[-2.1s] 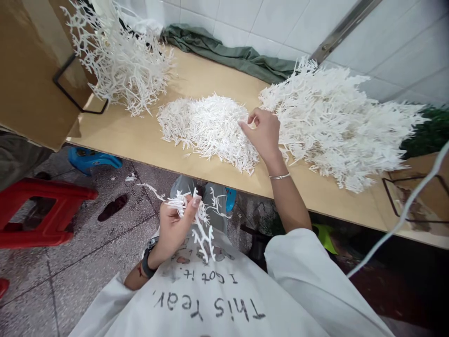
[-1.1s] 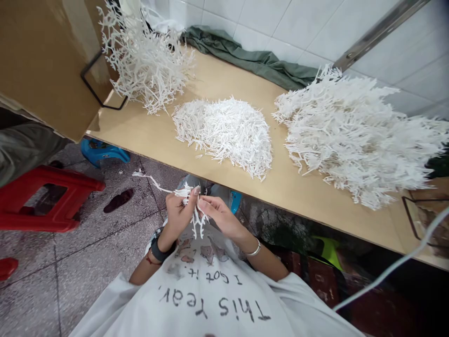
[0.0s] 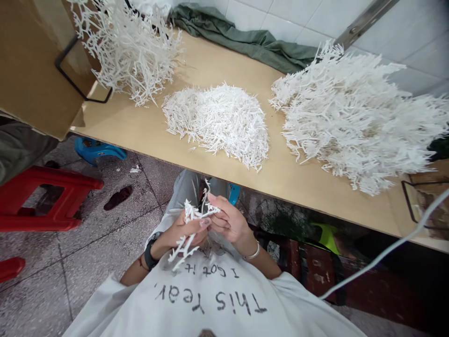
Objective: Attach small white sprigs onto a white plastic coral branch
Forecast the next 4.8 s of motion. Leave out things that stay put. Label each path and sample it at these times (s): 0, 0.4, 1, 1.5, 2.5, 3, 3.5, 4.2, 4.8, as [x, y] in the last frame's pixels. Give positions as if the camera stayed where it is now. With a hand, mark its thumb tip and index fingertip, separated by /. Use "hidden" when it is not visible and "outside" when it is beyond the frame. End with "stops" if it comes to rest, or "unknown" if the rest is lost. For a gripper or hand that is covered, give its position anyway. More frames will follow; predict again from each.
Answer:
white plastic coral branch: [194, 222] [180, 222] [201, 212] [197, 215] [193, 217] [205, 206] [206, 216] [200, 188] [201, 177]
small white sprigs: hidden [297, 176] [215, 195] [220, 209] [223, 207] [221, 189] [255, 179] [257, 115] hidden
left hand: [209, 215]/[191, 235] [184, 216]/[175, 237] [208, 196]/[209, 201] [213, 210]/[206, 226] [202, 208]/[210, 211] [217, 189]/[217, 190] [226, 207]/[222, 210] [214, 174]/[208, 174] [212, 174]/[209, 164]
right hand: [208, 195]/[223, 217] [308, 164]/[281, 195] [218, 195]/[230, 209] [221, 200]/[235, 219] [226, 209]/[222, 230] [227, 194]/[227, 211] [283, 168]/[259, 191] [248, 116]/[256, 118] [214, 159]/[203, 168]

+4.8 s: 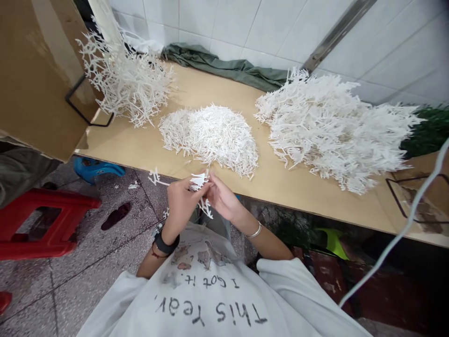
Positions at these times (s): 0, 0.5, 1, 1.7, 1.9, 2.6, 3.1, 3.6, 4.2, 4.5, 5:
white plastic coral branch: [198, 188] [187, 185] [183, 197] [186, 200] [195, 208] [196, 209] [197, 214] [202, 207] [212, 230] [213, 239] [207, 217]
left hand: [207, 185]/[204, 176] [198, 172]/[197, 168] [189, 179]/[190, 178] [164, 178]/[187, 167] [179, 179]/[192, 173] [189, 229]/[188, 225] [194, 204]/[195, 199] [199, 205]/[199, 202] [218, 223]/[208, 231] [212, 239]/[202, 250] [204, 209]/[199, 230]
right hand: [209, 171]/[199, 180] [218, 162]/[218, 167] [206, 156]/[208, 133] [193, 176]/[193, 176] [188, 205]/[202, 207] [191, 216]/[206, 227] [199, 222]/[205, 216] [206, 206]/[206, 216] [213, 206]/[220, 216] [245, 194]/[250, 215] [259, 148]/[258, 157]

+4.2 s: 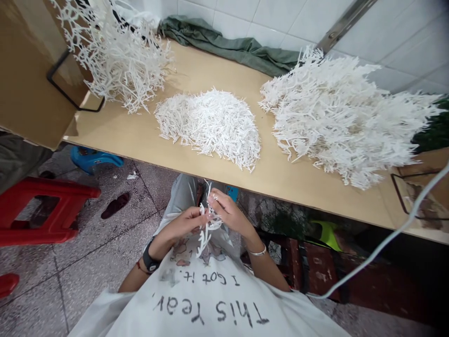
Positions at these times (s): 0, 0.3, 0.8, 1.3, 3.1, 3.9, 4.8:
white plastic coral branch: [208, 223] [209, 232] [204, 210] [197, 201] [198, 216] [195, 204] [189, 217]
left hand: [215, 216]/[204, 224] [208, 233]/[198, 243] [201, 202]/[195, 223] [192, 194]/[192, 211] [192, 209]/[189, 230] [195, 197]/[191, 212] [173, 210]/[180, 230]
right hand: [210, 198]/[217, 209] [245, 187]/[249, 209] [263, 137]/[261, 148] [242, 127]/[251, 142] [302, 147]/[284, 163] [199, 200]/[220, 206] [289, 162]/[281, 183]

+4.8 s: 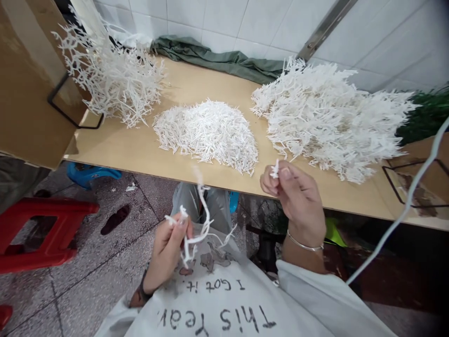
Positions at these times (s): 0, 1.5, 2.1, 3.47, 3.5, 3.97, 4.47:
white plastic coral branch: [196, 229] [213, 215] [223, 233] [211, 198] [212, 201] [221, 212] hidden
small white sprigs: [275, 170] [222, 208] [255, 196] [254, 182] [250, 185] [235, 205] hidden
left hand: [181, 223]/[188, 243] [220, 219]/[218, 222] [228, 229]/[218, 245] [207, 173]/[209, 167] [208, 176]/[211, 173] [233, 207]/[215, 220] unknown
right hand: [288, 169]/[283, 189] [229, 201]/[237, 218] [282, 182]/[283, 201] [259, 184]/[258, 202] [256, 186]/[255, 204] [237, 201]/[251, 215] [348, 174]/[328, 195]

